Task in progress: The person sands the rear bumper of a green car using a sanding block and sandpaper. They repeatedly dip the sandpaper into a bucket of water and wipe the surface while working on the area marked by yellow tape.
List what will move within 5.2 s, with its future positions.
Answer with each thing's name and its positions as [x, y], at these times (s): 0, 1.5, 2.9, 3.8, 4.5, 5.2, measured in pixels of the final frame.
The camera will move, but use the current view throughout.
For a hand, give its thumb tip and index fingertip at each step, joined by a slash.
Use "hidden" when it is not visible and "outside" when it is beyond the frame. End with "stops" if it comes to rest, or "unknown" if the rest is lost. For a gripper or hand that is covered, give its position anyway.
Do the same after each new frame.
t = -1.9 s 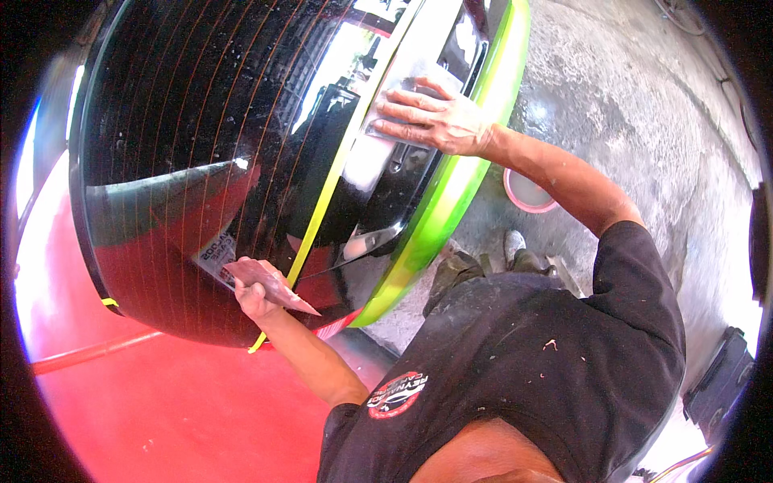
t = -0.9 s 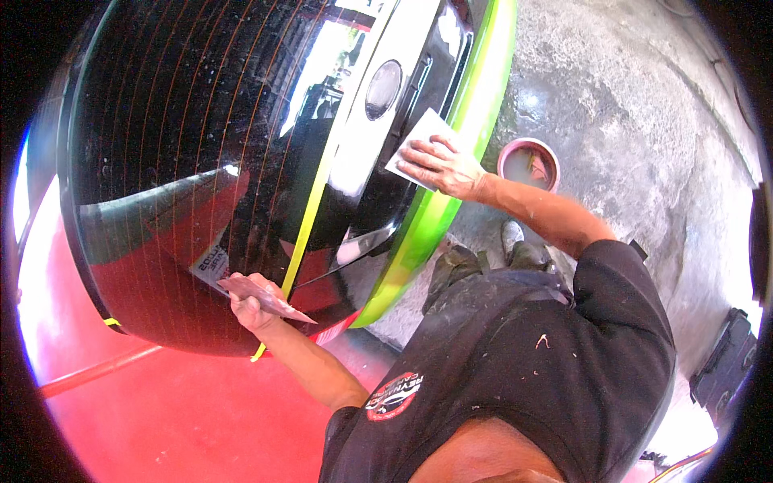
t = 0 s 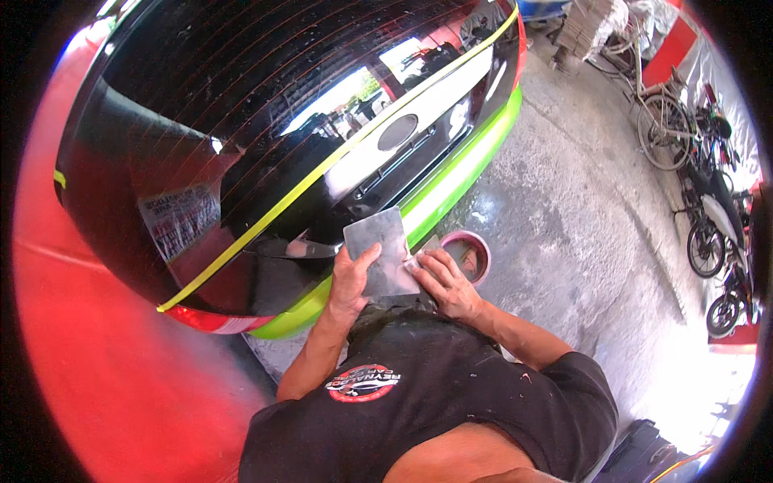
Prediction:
grey metal putty spreader: [380, 252] [271, 185] [334, 178] [386, 258] [375, 220] [418, 230]
metal putty spreader with reddish stains: [424, 258] [402, 215] [358, 239] [419, 290] [486, 270] [416, 298]
left hand: [378, 246]/[382, 231] [258, 176]/[269, 157] [315, 188]/[338, 170] [379, 235]/[396, 233] [371, 216]/[376, 196] [413, 250]/[409, 182]
right hand: [429, 293]/[411, 268] [376, 224]/[385, 200] [356, 267]/[352, 234] [430, 257]/[424, 254] [466, 278]/[466, 260] [404, 303]/[413, 288]

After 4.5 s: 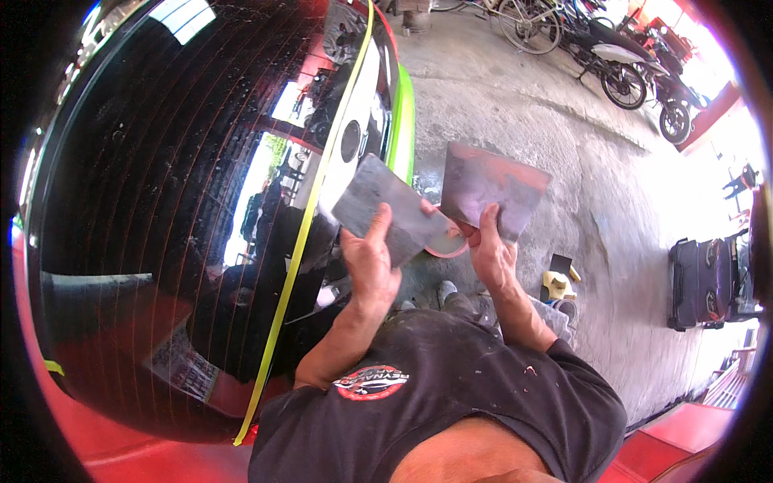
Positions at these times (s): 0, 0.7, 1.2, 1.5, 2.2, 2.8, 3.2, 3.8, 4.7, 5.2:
grey metal putty spreader: [389, 209] [425, 196] [377, 168] [382, 168] [420, 229] [450, 249] [451, 252] [448, 247] [440, 254] [419, 209]
metal putty spreader with reddish stains: [493, 191] [460, 249] [488, 232] [440, 227] [547, 198] [500, 225] [483, 226] [470, 235] [507, 237] [474, 264]
left hand: [385, 206]/[374, 191] [434, 211]/[391, 167] [357, 167]/[359, 150] [348, 177]/[355, 160] [405, 210]/[411, 205] [437, 235]/[422, 234] [441, 236]/[433, 236] [446, 229]/[451, 232] [432, 234]/[449, 224] [393, 192]/[398, 180]
right hand: [485, 205]/[472, 197] [456, 259]/[451, 245] [480, 245]/[483, 221] [437, 262]/[430, 230] [550, 166]/[529, 146] [516, 185]/[463, 170] [484, 242]/[455, 185] [470, 214]/[449, 205] [514, 232]/[524, 214] [480, 258]/[487, 239]

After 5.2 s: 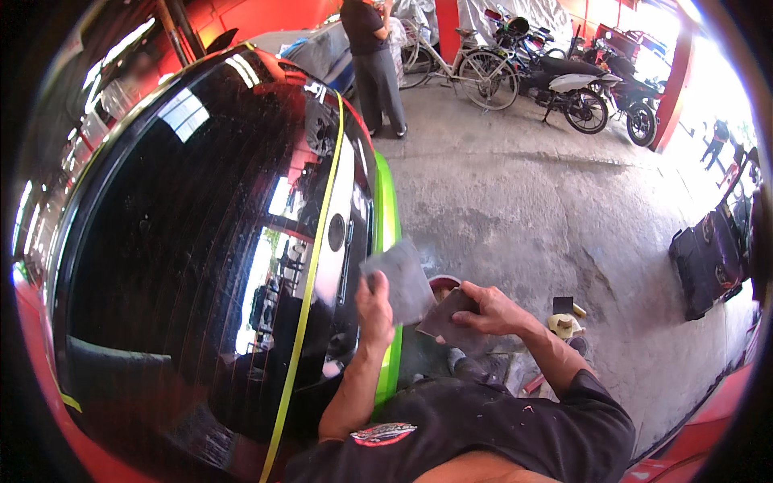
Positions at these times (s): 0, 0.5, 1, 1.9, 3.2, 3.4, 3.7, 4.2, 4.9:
grey metal putty spreader: [400, 283] [421, 284] [364, 271] [441, 289] [505, 291] [567, 319] [581, 312] [559, 291] [509, 283]
metal putty spreader with reddish stains: [455, 321] [456, 308] [466, 289] [483, 256] [634, 444] [594, 479] outside [553, 326] [517, 314]
left hand: [375, 271]/[379, 261] [414, 279]/[415, 264] [363, 271]/[355, 254] [418, 282]/[430, 274] [513, 278]/[510, 280] [574, 309]/[574, 306] [586, 303]/[587, 304] [549, 302]/[541, 305] [608, 351]/[602, 300]
right hand: [460, 314]/[463, 297] [477, 324]/[469, 309] [470, 285]/[464, 261] [482, 234]/[474, 226] [636, 451]/[654, 438] outside outside [559, 326]/[560, 334] [525, 301]/[534, 306]

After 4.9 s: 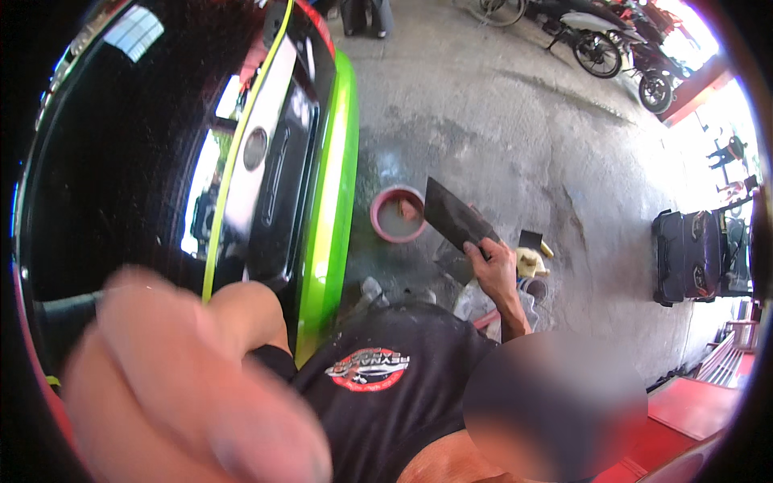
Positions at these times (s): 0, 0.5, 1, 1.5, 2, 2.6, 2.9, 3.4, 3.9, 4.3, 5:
grey metal putty spreader: [457, 220] [473, 255] [484, 247] [476, 241] [480, 251] [478, 233] [488, 230] [612, 256] [550, 225] [470, 212] [417, 212]
metal putty spreader with reddish stains: [459, 260] [474, 286] [485, 283] [476, 276] [482, 288] [484, 271] [489, 265] hidden hidden hidden [513, 232]
left hand: outside [415, 182]/[415, 182] unknown
right hand: [471, 247]/[482, 255] [482, 275]/[488, 280] [493, 270]/[497, 272] [487, 265]/[493, 267] [490, 277]/[495, 279] [489, 260]/[495, 263] [497, 259]/[500, 257] [602, 274]/[598, 284] [550, 274]/[553, 285] [491, 241]/[491, 255] [511, 252]/[521, 214]

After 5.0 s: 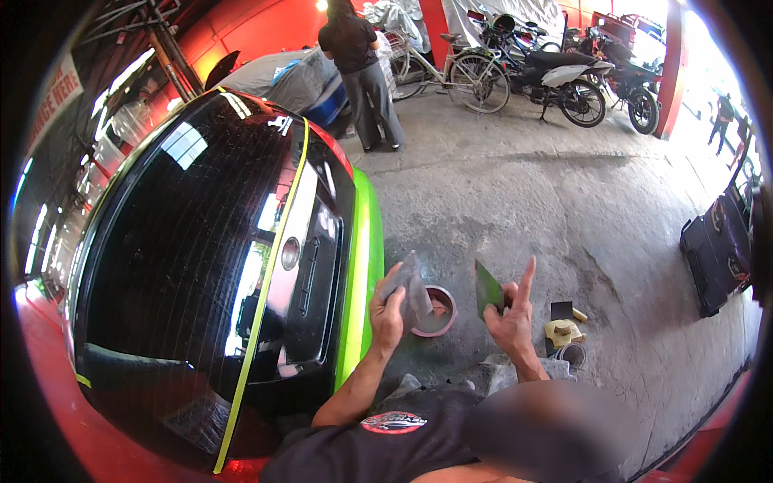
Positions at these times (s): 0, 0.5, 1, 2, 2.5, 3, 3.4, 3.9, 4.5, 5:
grey metal putty spreader: [406, 290] [448, 290] [437, 268] [450, 287] [442, 306] [444, 276] [468, 290] [490, 312] [474, 300] [462, 292]
metal putty spreader with reddish stains: [489, 290] [456, 310] [499, 281] [443, 311] [468, 305] [478, 290] [486, 277] [491, 336] [481, 326] [473, 317]
left hand: [401, 288]/[401, 265] [437, 271]/[450, 263] [446, 270]/[444, 260] [425, 272]/[461, 264] [425, 290]/[433, 286] [422, 266]/[453, 268] [467, 292]/[478, 283] [488, 322]/[498, 319] [497, 317]/[502, 302] [460, 282]/[474, 296]
right hand: [492, 308]/[492, 273] [453, 323]/[452, 292] [490, 279]/[493, 265] [439, 320]/[450, 283] [466, 308]/[476, 282] [441, 330]/[446, 297] [479, 287]/[487, 266] [515, 282]/[479, 276] [514, 290]/[508, 274] [478, 310]/[474, 289]

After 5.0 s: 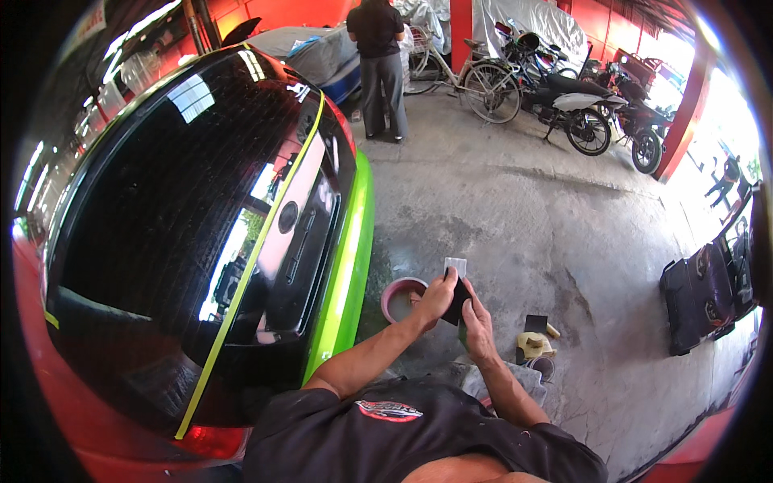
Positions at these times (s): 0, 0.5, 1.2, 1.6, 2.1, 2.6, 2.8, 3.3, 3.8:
grey metal putty spreader: [454, 283] [452, 289] [464, 297] [451, 296] [469, 310] [458, 283] [447, 280] [422, 273] hidden
metal putty spreader with reddish stains: [463, 308] [473, 307] [460, 306] [459, 321] [477, 317] [475, 302] [467, 305] [461, 299] [479, 290]
left hand: [454, 272]/[464, 289] [452, 279]/[452, 274] [466, 307]/[467, 299] [449, 294]/[454, 297] [469, 306]/[469, 314] [460, 275]/[460, 294] [454, 276]/[453, 296] [429, 278]/[431, 275] [476, 298]/[480, 288]
right hand: [469, 300]/[466, 282] [479, 295]/[476, 281] [469, 300]/[473, 286] [463, 315]/[470, 292] [474, 305]/[470, 296] [472, 300]/[468, 281] [472, 301]/[466, 282] [469, 315]/[467, 292] [479, 292]/[490, 280]

